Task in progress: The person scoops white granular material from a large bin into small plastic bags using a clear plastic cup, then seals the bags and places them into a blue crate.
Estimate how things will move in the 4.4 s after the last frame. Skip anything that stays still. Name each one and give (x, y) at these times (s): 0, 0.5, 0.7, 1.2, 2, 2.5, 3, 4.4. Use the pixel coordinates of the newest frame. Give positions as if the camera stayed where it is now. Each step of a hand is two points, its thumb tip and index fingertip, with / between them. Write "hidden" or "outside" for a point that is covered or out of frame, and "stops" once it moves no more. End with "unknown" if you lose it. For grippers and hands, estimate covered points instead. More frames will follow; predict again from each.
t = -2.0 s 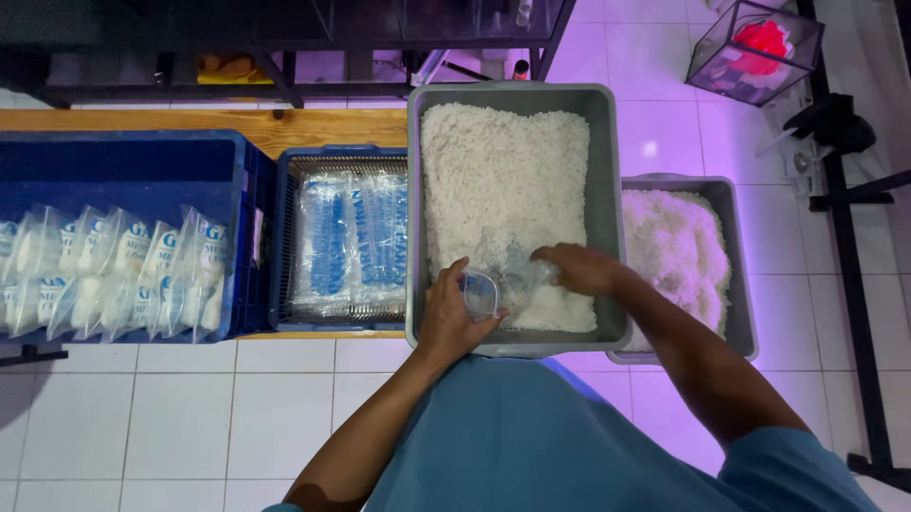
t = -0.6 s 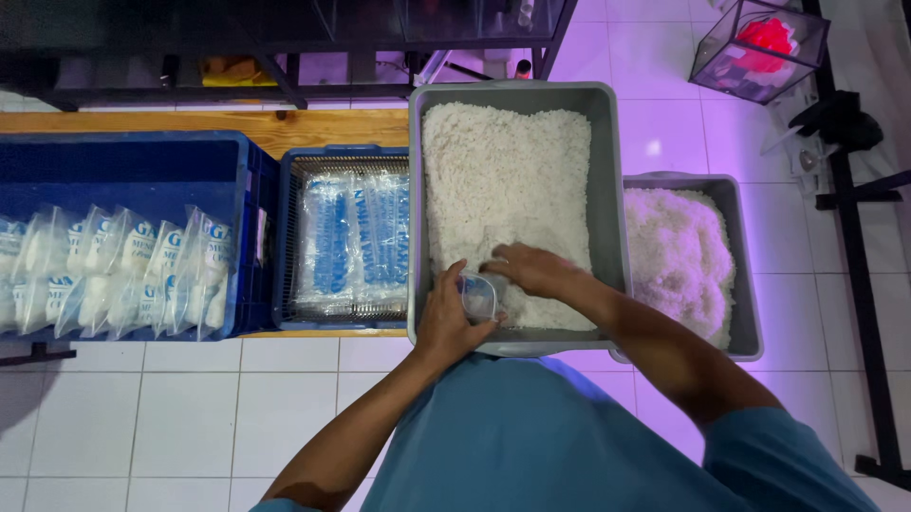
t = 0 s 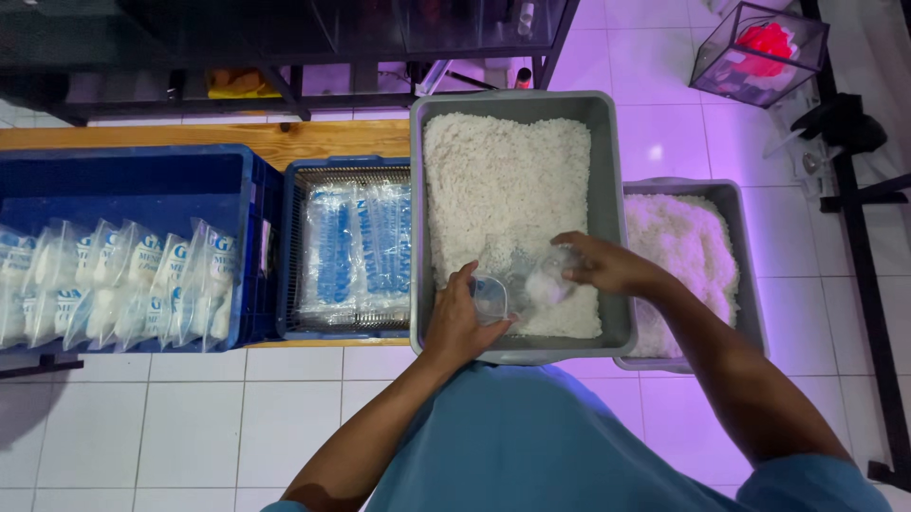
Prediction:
clear plastic cup: (552, 276) (518, 286) (507, 295) (540, 260) (542, 259) (513, 276) (512, 289) (527, 261)
left hand: (512, 323)/(476, 262) (517, 317)/(480, 260) (515, 321)/(477, 262) (509, 322)/(474, 268) (518, 318)/(482, 261) (510, 314)/(475, 264) (489, 324)/(477, 288) (488, 281)/(483, 278)
right hand: (564, 269)/(553, 239) (519, 309)/(519, 257) (521, 310)/(512, 271) (572, 258)/(554, 234) (548, 274)/(554, 226) (521, 296)/(519, 249) (525, 290)/(502, 275) (523, 283)/(536, 225)

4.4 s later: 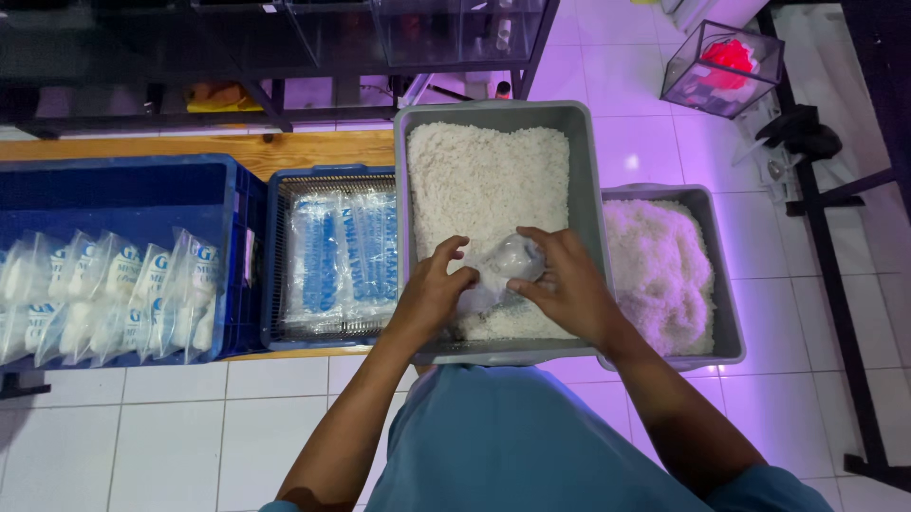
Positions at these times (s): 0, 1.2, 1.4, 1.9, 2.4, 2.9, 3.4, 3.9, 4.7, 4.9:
clear plastic cup: (512, 263) (501, 301) (516, 294) (521, 256) (503, 252) (520, 251) (538, 279) (498, 262) (514, 253) (510, 248)
small plastic bag with blue print: (477, 293) (460, 300) (464, 299) (477, 293) (465, 292) (455, 300) (463, 299) (466, 301) (466, 301) (456, 308)
left hand: (474, 285)/(470, 282) (439, 304)/(446, 310) (448, 305)/(453, 308) (468, 293)/(468, 294) (466, 314)/(455, 296) (477, 314)/(445, 293) (482, 319)/(449, 275) (487, 319)/(454, 275) (443, 311)/(453, 297) (433, 303)/(437, 305)
right hand: (509, 285)/(520, 229) (525, 307)/(497, 305) (537, 292)/(515, 275) (525, 260)/(522, 215) (514, 271)/(512, 230) (532, 244)/(527, 228) (546, 267)/(533, 245) (501, 278)/(504, 234) (514, 261)/(520, 232) (513, 256)/(507, 227)

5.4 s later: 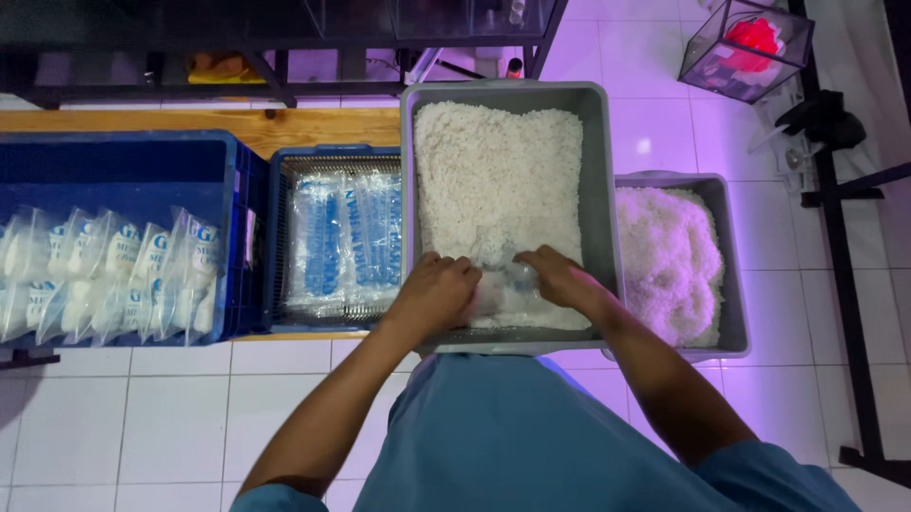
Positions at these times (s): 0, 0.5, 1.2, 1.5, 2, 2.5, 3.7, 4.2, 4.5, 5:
clear plastic cup: (521, 273) (525, 271) (529, 264) (519, 286) (538, 260) (500, 267) (528, 285) (514, 248) (490, 280) (542, 221)
small plastic bag with blue print: (484, 296) (472, 288) (501, 288) (466, 290) (475, 286) stops
left hand: (472, 296)/(472, 285) (517, 304)/(536, 301) (496, 290)/(495, 279) (457, 307)/(447, 286) (487, 313)/(456, 256) (491, 310)/(466, 260) (481, 313)/(460, 266) (484, 314)/(461, 264) (484, 313)/(461, 266) (481, 297)/(462, 267)
right hand: (542, 283)/(519, 261) (543, 288)/(519, 263) (541, 275)/(525, 249) (534, 296)/(520, 274) (549, 254)/(553, 230) (503, 290)/(518, 245) (534, 288)/(522, 270) (526, 262)/(538, 219) (492, 301)/(500, 261) (544, 234)/(548, 192)

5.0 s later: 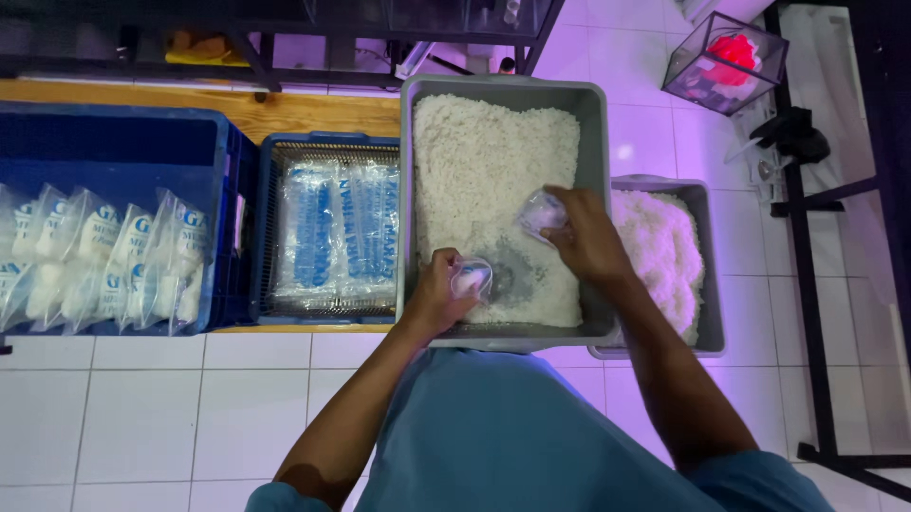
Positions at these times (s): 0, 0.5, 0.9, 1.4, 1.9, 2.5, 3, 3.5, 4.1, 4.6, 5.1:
clear plastic cup: (542, 216) (533, 250) (532, 274) (533, 273) (580, 215) (536, 231) (514, 281) (555, 242) (525, 231) (512, 229) (487, 286)
small plastic bag with blue print: (470, 280) (482, 257) (503, 266) (496, 256) (505, 262) (493, 261) (476, 257) (482, 259) (486, 262) (459, 259) (447, 254)
left hand: (477, 291)/(459, 260) (487, 267)/(472, 236) (500, 296)/(495, 251) (503, 296)/(490, 248) (512, 296)/(492, 245) (503, 292)/(480, 243) (495, 287)/(458, 229) (499, 290)/(465, 238) (506, 290)/(474, 239) (487, 281)/(444, 237) (480, 274)/(429, 233)
right hand: (543, 229)/(549, 188) (548, 260)/(535, 235) (542, 290)/(536, 274) (542, 277)/(534, 261) (588, 215)/(596, 186) (553, 247)/(552, 213) (528, 292)/(514, 270) (563, 239)/(563, 213) (536, 250)/(534, 209) (516, 237)/(520, 203) (490, 291)/(481, 269)

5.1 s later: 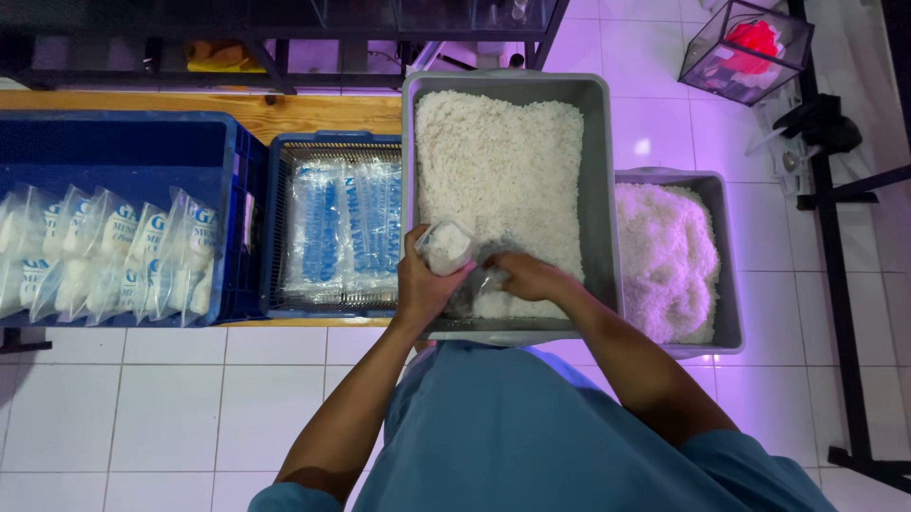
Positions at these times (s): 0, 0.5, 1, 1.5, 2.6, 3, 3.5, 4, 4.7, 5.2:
clear plastic cup: (491, 280) (553, 201) (515, 224) (542, 257) hidden hidden hidden (536, 271) hidden hidden
small plastic bag with blue print: (446, 247) (479, 253) (480, 253) (482, 253) (497, 255) (501, 258) (491, 257) (495, 254) (505, 220) (496, 235)
left hand: (478, 267)/(428, 227) (496, 277)/(463, 235) (499, 271)/(468, 230) (496, 271)/(462, 230) (506, 291)/(492, 243) (501, 291)/(490, 246) (519, 295)/(502, 246) (511, 293)/(497, 245) (533, 261)/(482, 176) (523, 245)/(509, 202)
right hand: (494, 286)/(485, 263) (576, 207)/(581, 171) (536, 243)/(525, 211) (548, 264)/(545, 230) (502, 271)/(514, 241) (527, 273)/(545, 267) (513, 271)/(527, 269) (537, 252)/(543, 218) (497, 267)/(508, 238) (500, 292)/(510, 228)

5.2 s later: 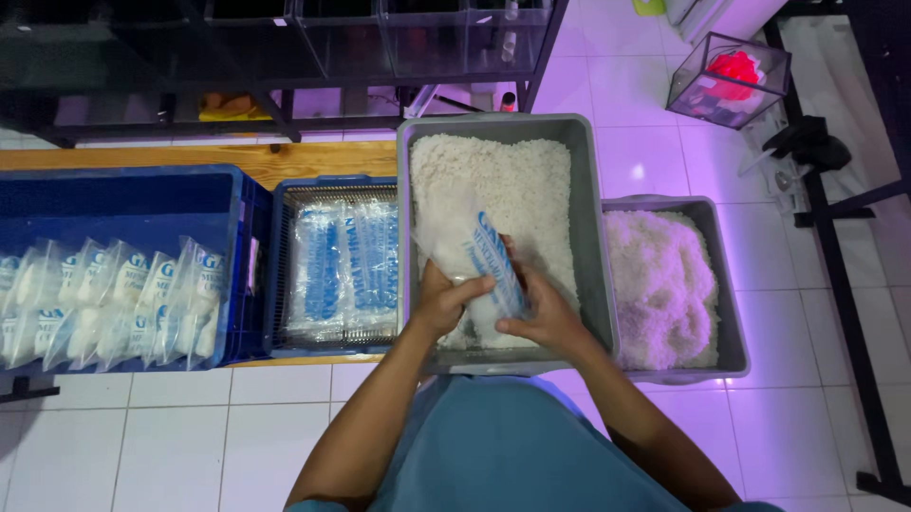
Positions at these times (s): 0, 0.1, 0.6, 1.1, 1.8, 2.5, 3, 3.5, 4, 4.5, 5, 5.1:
small plastic bag with blue print: (484, 270) (489, 278) (493, 275) (494, 283) (511, 302) (519, 319) (524, 323) (527, 321) (520, 313) (522, 282) (501, 287) (506, 286)
left hand: (509, 280)/(494, 239) (509, 283)/(499, 242) (512, 294)/(494, 257) (509, 283)/(497, 263) (505, 261)/(502, 264) (488, 266)/(494, 278) (483, 268)/(499, 265) (486, 268)/(500, 268) (487, 266)/(495, 263) (474, 259)/(499, 211) (514, 253)/(508, 249) (509, 252)/(500, 251)
right hand: (491, 325)/(499, 262) (496, 342)/(492, 307) (483, 328)/(487, 304) (483, 328)/(484, 307) (506, 318)/(499, 308) (511, 331)/(510, 332) (521, 333)/(520, 333) (523, 335)/(521, 333) (525, 333)/(519, 325) (509, 329)/(512, 279) (506, 323)/(513, 307) (510, 322)/(517, 308)

